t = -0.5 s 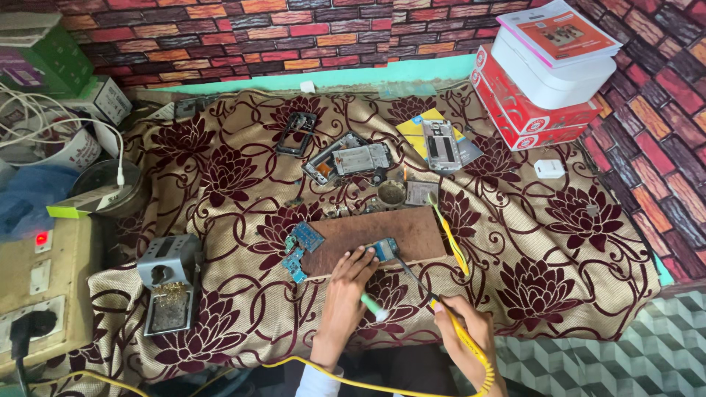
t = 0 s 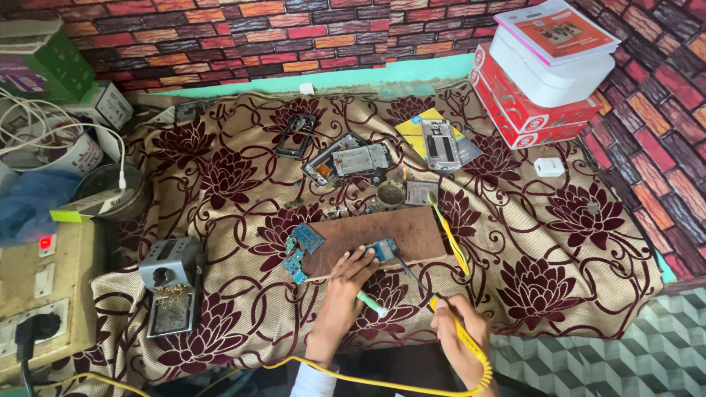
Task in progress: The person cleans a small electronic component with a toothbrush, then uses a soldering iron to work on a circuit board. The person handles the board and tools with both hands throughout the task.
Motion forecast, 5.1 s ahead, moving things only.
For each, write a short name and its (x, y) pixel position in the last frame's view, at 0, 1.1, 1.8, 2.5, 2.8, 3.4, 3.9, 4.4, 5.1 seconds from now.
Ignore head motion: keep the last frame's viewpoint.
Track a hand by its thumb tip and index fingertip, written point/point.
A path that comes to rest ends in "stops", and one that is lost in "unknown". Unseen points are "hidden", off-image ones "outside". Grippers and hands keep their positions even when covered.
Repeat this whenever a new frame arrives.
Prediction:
yellow soldering iron: (437, 304) (433, 307) (431, 308) (432, 307) (441, 304) (441, 298) (448, 288) (453, 283) (461, 257)
right hand: (441, 306)/(441, 317) (428, 311)/(432, 308) (433, 314)/(432, 318) (430, 312)/(430, 309) (443, 310)/(442, 307) (445, 305)/(444, 303) (449, 293)/(449, 295) (455, 289)/(454, 293) (466, 254)/(467, 266)

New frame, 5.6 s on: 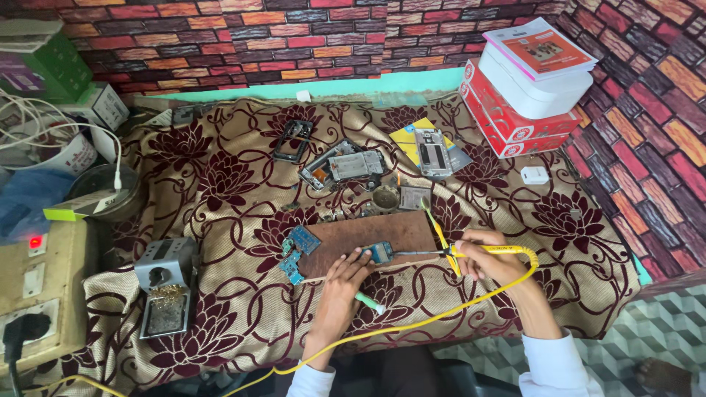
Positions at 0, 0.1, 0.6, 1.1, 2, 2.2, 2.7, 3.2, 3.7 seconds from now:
yellow soldering iron: (456, 251) (456, 251) (454, 252) (454, 251) (452, 245) (452, 244) (442, 227) (424, 219) (421, 216)
right hand: (459, 245)/(463, 259) (460, 245)/(465, 259) (456, 252)/(461, 262) (458, 250)/(460, 258) (456, 244)/(460, 254) (457, 244)/(461, 252) (442, 230)/(446, 235) (422, 222)/(434, 226) (417, 213)/(425, 220)

